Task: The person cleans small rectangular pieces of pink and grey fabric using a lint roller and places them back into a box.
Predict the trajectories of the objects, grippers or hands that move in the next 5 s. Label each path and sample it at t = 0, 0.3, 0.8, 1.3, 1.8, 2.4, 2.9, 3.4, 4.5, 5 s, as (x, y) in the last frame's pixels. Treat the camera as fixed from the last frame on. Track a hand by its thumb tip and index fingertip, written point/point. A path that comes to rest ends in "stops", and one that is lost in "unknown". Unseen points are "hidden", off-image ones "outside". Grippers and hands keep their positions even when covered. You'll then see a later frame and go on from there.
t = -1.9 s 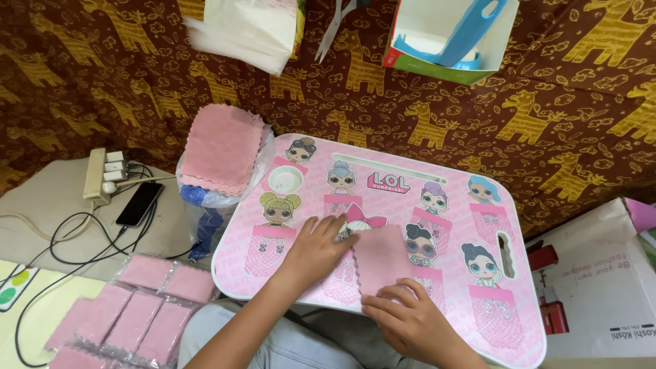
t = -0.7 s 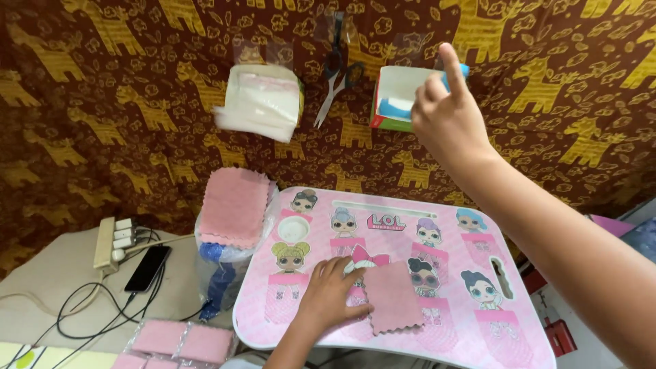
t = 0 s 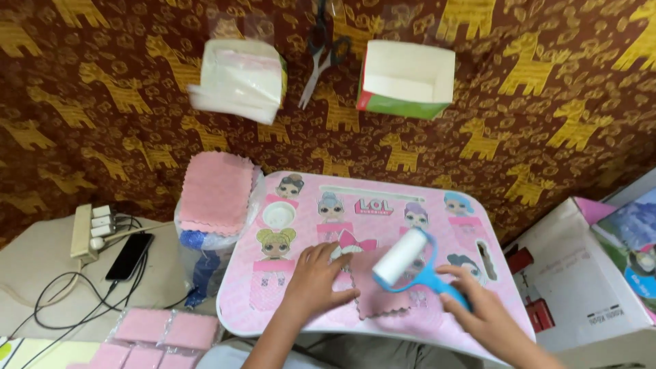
blue lint roller: (415, 269) (390, 277) (415, 322) (400, 272) (408, 305) (419, 316) (377, 268) (424, 323) (381, 270) (415, 321)
left hand: (357, 293)/(350, 255) (355, 293)/(352, 256) (360, 293)/(353, 255) (361, 294)/(354, 253) (360, 290)/(351, 252) (345, 270)/(352, 253) (340, 273)/(351, 251) (338, 271)/(351, 252) (336, 271)/(343, 243) (338, 274)/(352, 252)
right hand: (444, 299)/(436, 272) (417, 298)/(404, 282) (443, 364)/(436, 338) (414, 308)/(413, 282) (443, 340)/(431, 315) (455, 348)/(442, 325) (406, 288)/(395, 269) (461, 354)/(446, 331) (408, 293)/(397, 273) (444, 362)/(437, 336)

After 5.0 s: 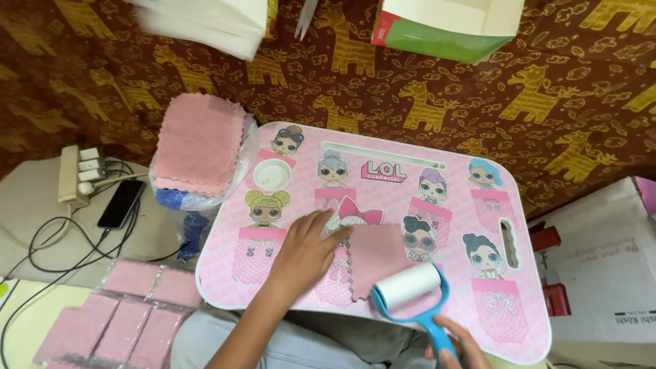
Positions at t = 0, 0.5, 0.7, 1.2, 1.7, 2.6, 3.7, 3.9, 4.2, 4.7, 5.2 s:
blue lint roller: (414, 300) (398, 238) (405, 264) (453, 298) (470, 244) (479, 243) (376, 242) (370, 234) (414, 282) (377, 253) (378, 261)
pink cloth with zigzag edges: (376, 257) (376, 257) (376, 257) (395, 263) (406, 265) (388, 244) (359, 247) stops
left hand: (331, 249)/(348, 227) (328, 251)/(351, 227) (330, 251)/(350, 228) (371, 260)/(382, 243) (396, 260)/(414, 249) (362, 250)/(363, 243) (325, 223)/(325, 205) (323, 221)/(322, 203) (336, 224)/(323, 205) stops
right hand: (440, 349)/(437, 319) (406, 273)/(399, 251) (416, 308)/(410, 284) (467, 354)/(464, 332) (475, 287)/(472, 266) (485, 284)/(483, 263) (406, 275)/(395, 261) (398, 263)/(387, 250) (443, 321)/(435, 306) (406, 288)/(393, 272) (405, 298)/(393, 283)

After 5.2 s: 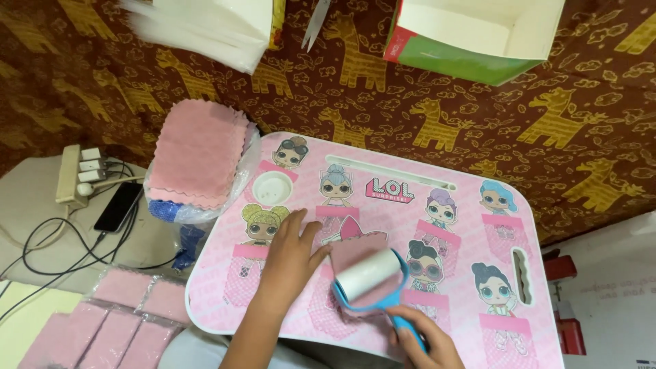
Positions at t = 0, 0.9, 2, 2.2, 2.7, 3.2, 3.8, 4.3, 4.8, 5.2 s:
blue lint roller: (376, 289) (366, 264) (380, 249) (391, 281) (381, 264) (407, 316) (350, 249) (405, 310) (369, 279) (401, 308)
left hand: (328, 249)/(319, 226) (314, 242)/(316, 225) (331, 251)/(316, 227) (330, 252)/(318, 226) (330, 250)/(316, 226) (328, 251)/(317, 225) (302, 239)/(307, 221) (327, 249)/(315, 225) stops
right hand: (402, 332)/(390, 314) (390, 294)/(377, 280) (384, 289)/(381, 263) (403, 331)/(398, 302) (394, 308)/(387, 283) outside/(424, 343) (374, 278)/(355, 264) (443, 348)/(424, 331) (401, 311)/(383, 299) (433, 350)/(417, 331)

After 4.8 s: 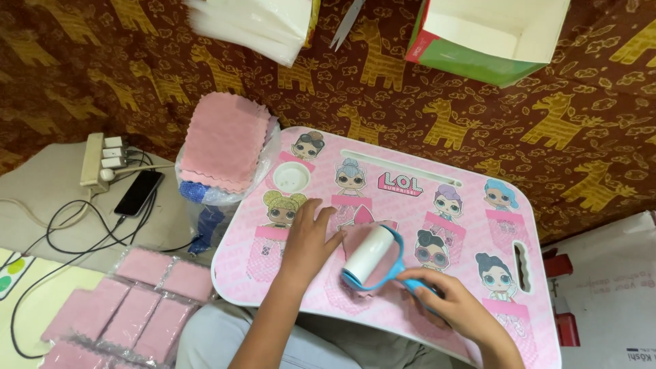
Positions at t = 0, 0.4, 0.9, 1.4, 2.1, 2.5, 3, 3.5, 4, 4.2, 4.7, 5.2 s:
blue lint roller: (382, 264) (411, 293) (371, 249) (398, 291) (405, 302) (501, 260) outside (486, 40) stops
pink cloth with zigzag edges: (371, 261) (371, 261) (371, 261) (371, 261) (371, 261) (371, 261) (371, 261) (371, 261) (381, 260) (383, 251) (391, 222) (393, 221)
left hand: (344, 232)/(333, 211) (343, 232)/(332, 212) (335, 226)/(333, 209) (345, 236)/(337, 212) (343, 234)/(336, 212) (343, 238)/(336, 216) (344, 230)/(338, 210) (346, 231)/(341, 216) (351, 237)/(350, 224) (358, 226)/(361, 209) (375, 198)/(378, 190) (374, 204)/(373, 189)
right hand: (415, 290)/(397, 280) (443, 329)/(427, 312) (398, 277)/(380, 264) (418, 337)/(409, 314) (424, 351)/(416, 329) (510, 343)/(536, 307) (582, 62)/(570, 26) (409, 196)/(387, 181) (389, 231)/(390, 206) (399, 227)/(400, 201) (413, 214)/(420, 193) (417, 214)/(414, 207)

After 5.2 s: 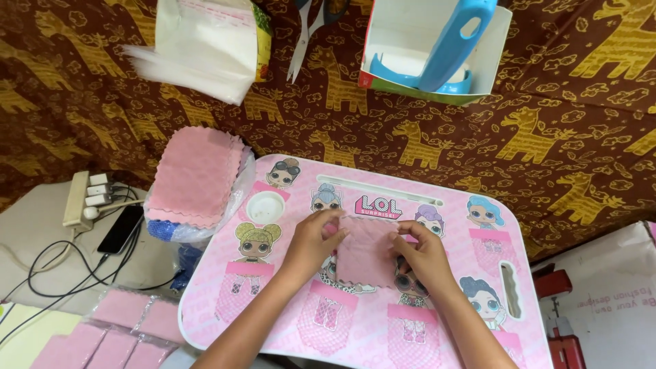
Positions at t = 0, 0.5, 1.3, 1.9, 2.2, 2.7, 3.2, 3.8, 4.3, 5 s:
blue lint roller: (439, 66) (439, 66) (439, 66) (439, 66) (439, 66) (439, 66) (439, 66) (439, 66) (439, 66) (430, 44)
pink cloth with zigzag edges: (366, 251) (367, 252) (367, 257) (367, 258) (366, 258) (357, 263) (350, 272) (350, 275) (346, 279) (346, 279)
left hand: (346, 233)/(346, 217) (343, 238)/(349, 229) (336, 263)/(345, 257) (336, 270)/(342, 267) (340, 277)/(344, 269) (333, 255)/(330, 250) (335, 250)/(338, 246) (336, 249)/(335, 246) (333, 247)/(329, 247) (330, 246)/(329, 247)
right hand: (395, 240)/(392, 233) (395, 238)/(393, 228) (396, 270)/(389, 262) (397, 278)/(387, 270) (395, 280)/(388, 273) (388, 273)/(382, 264) (370, 288)/(366, 272) (388, 252)/(388, 242) (412, 199)/(407, 194) (489, 31)/(481, 10)

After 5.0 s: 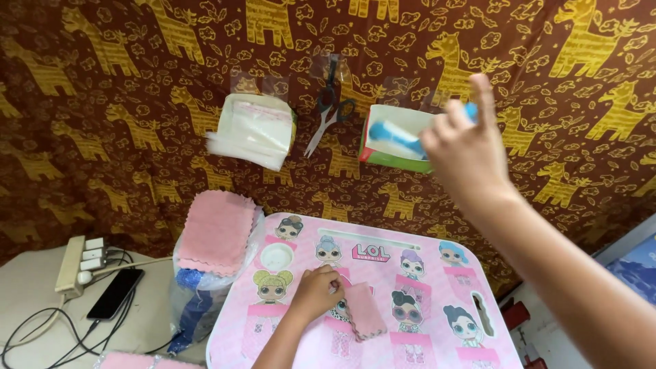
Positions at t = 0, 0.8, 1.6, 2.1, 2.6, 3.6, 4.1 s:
blue lint roller: (412, 141) (405, 344) (398, 336) (376, 306) (370, 305) (388, 314) (375, 309)
right hand: (449, 139)/(444, 129) outside/(423, 351) (429, 346)/(416, 331) (406, 305)/(391, 299) (400, 306)/(385, 301) (417, 316)/(402, 311) (401, 316)/(387, 307)

